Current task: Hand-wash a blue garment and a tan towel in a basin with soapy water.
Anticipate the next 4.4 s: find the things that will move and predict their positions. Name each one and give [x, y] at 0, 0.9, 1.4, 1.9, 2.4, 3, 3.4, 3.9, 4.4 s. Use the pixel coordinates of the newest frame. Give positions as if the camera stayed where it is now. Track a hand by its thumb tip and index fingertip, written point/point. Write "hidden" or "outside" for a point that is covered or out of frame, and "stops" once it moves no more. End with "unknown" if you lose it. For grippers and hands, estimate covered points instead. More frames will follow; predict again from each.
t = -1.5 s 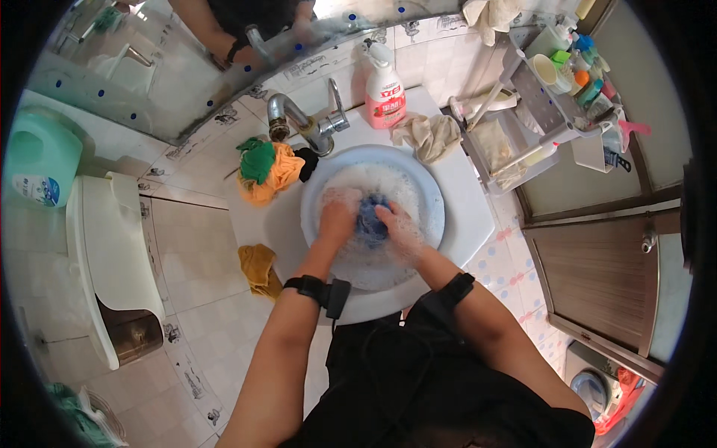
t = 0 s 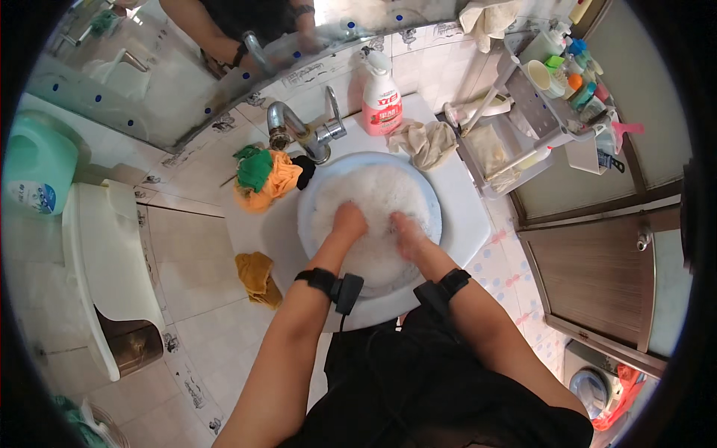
blue garment: hidden [381, 220] [393, 221] [378, 222] [373, 219] [373, 195] [348, 201] [396, 191] [401, 184]
left hand: [360, 223]/[359, 212] [362, 226]/[354, 199] [405, 236]/[402, 215] [376, 200]/[374, 197] [356, 200]/[358, 200] [327, 203]/[324, 187] [314, 171]/[326, 164] [367, 208]/[354, 174] [335, 209]/[339, 201]
right hand: [387, 214]/[385, 212] [399, 217]/[396, 210] [398, 192]/[373, 195] [387, 189]/[377, 190] [392, 191]/[388, 194] [424, 170]/[419, 172] [412, 191]/[407, 192] [418, 170]/[391, 164] [443, 161]/[402, 154]

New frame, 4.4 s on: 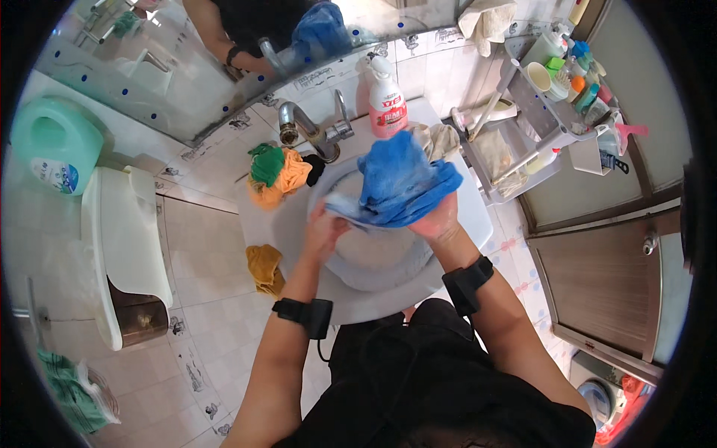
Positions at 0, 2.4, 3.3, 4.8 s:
blue garment: [401, 183] [402, 211] [414, 213] [380, 211]
left hand: [338, 207]/[343, 199] [382, 218]/[376, 199] [391, 231]/[387, 208] [387, 211]/[378, 195]
right hand: [440, 159]/[400, 152] [390, 194]/[370, 192] [400, 206]/[382, 206] [391, 202]/[374, 199]

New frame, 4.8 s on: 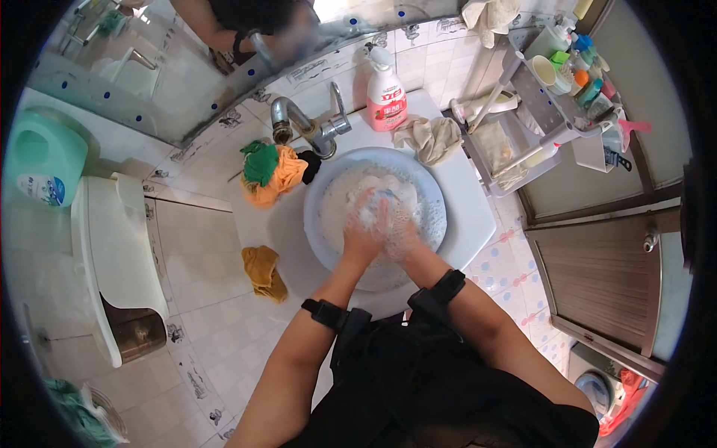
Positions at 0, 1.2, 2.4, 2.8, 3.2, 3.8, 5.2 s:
blue garment: [381, 208] [410, 206] [360, 212] [344, 216] [384, 226] [374, 220] [387, 219]
left hand: [388, 209]/[379, 192] [381, 225]/[378, 208] [364, 219]/[357, 183] [326, 213]/[326, 182] [366, 222]/[364, 195] [376, 211]/[367, 200] [376, 208]/[375, 197]
right hand: [392, 199]/[374, 195] [392, 193]/[374, 200] [383, 196]/[356, 200] [391, 196]/[373, 203] [399, 207]/[398, 206] [384, 197]/[364, 197] [393, 201]/[375, 206]

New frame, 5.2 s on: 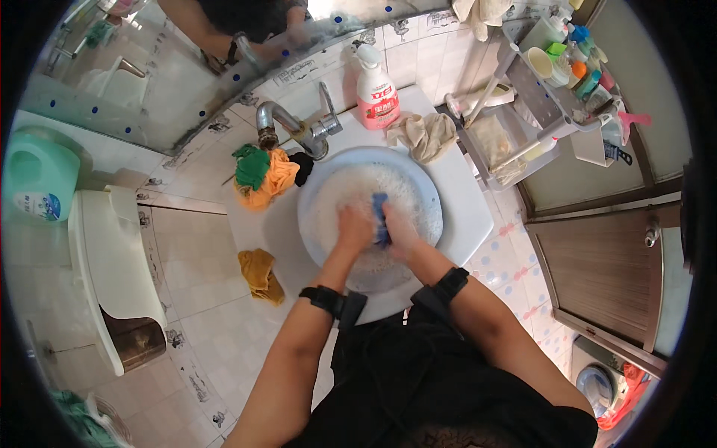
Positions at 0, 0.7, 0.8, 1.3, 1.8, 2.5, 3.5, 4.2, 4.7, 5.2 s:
blue garment: [380, 220] [379, 218] [371, 218] [375, 212] [390, 221] [369, 221] [369, 216] [380, 196] [379, 173] [345, 193]
left hand: [369, 209]/[368, 197] [392, 218]/[390, 201] [371, 208]/[368, 194] [343, 232]/[338, 214] [382, 223]/[384, 203] [348, 216]/[342, 200] [370, 194]/[365, 199] [344, 223]/[330, 192] [334, 205]/[323, 187] [327, 194]/[316, 156]
right hand: [385, 201]/[368, 207] [380, 195]/[360, 196] [373, 201]/[356, 200] [412, 179]/[400, 184] [394, 183]/[376, 190] [383, 204]/[377, 206] [365, 206]/[371, 195] [378, 167]/[370, 160] [423, 134]/[409, 125] [393, 187]/[388, 178]

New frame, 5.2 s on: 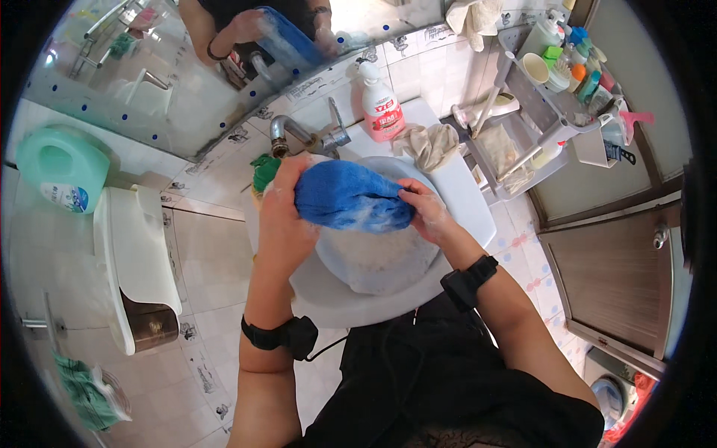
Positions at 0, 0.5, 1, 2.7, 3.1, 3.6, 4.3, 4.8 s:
blue garment: [351, 197] [385, 214] [338, 203] hidden [372, 213] [384, 219] [380, 215] [380, 227]
left hand: [331, 194]/[321, 161] [365, 226]/[372, 205] [310, 215]/[307, 163] [376, 230]/[371, 207] [370, 203]/[362, 194] [357, 222]/[354, 211] [377, 208]/[372, 196] [371, 204]/[372, 205]
right hand: [399, 194]/[394, 185] [393, 211]/[403, 200] [390, 193]/[365, 200] [395, 201]/[383, 206] [378, 203]/[373, 193] [404, 197]/[397, 195] [389, 198]/[372, 193] [381, 200]/[379, 196]

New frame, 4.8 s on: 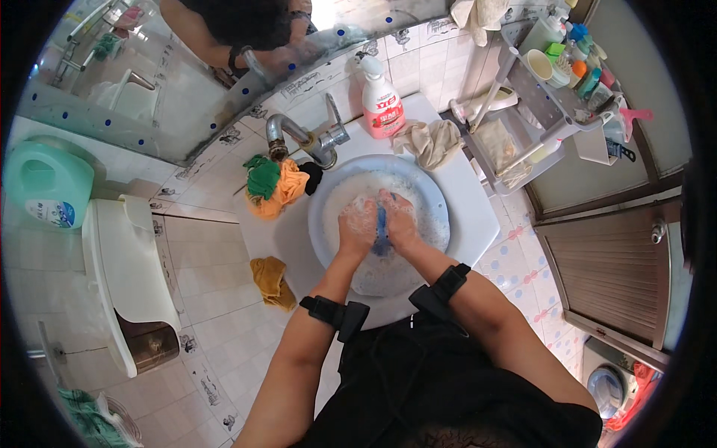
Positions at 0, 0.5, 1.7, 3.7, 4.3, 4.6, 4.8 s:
blue garment: [381, 227] [399, 217] [397, 223] [382, 225] [371, 217] [384, 232] [395, 219]
left hand: [371, 204]/[372, 205] [364, 230]/[358, 212] [371, 234]/[362, 210] [372, 207]/[363, 201] [358, 227]/[348, 204] [373, 237]/[373, 212] [405, 240]/[405, 214]
right hand: [381, 199]/[378, 195] [397, 207]/[400, 196] [401, 207]/[396, 210] [385, 210]/[379, 201] [401, 201]/[391, 213] [394, 207]/[386, 212] [392, 200]/[372, 207]

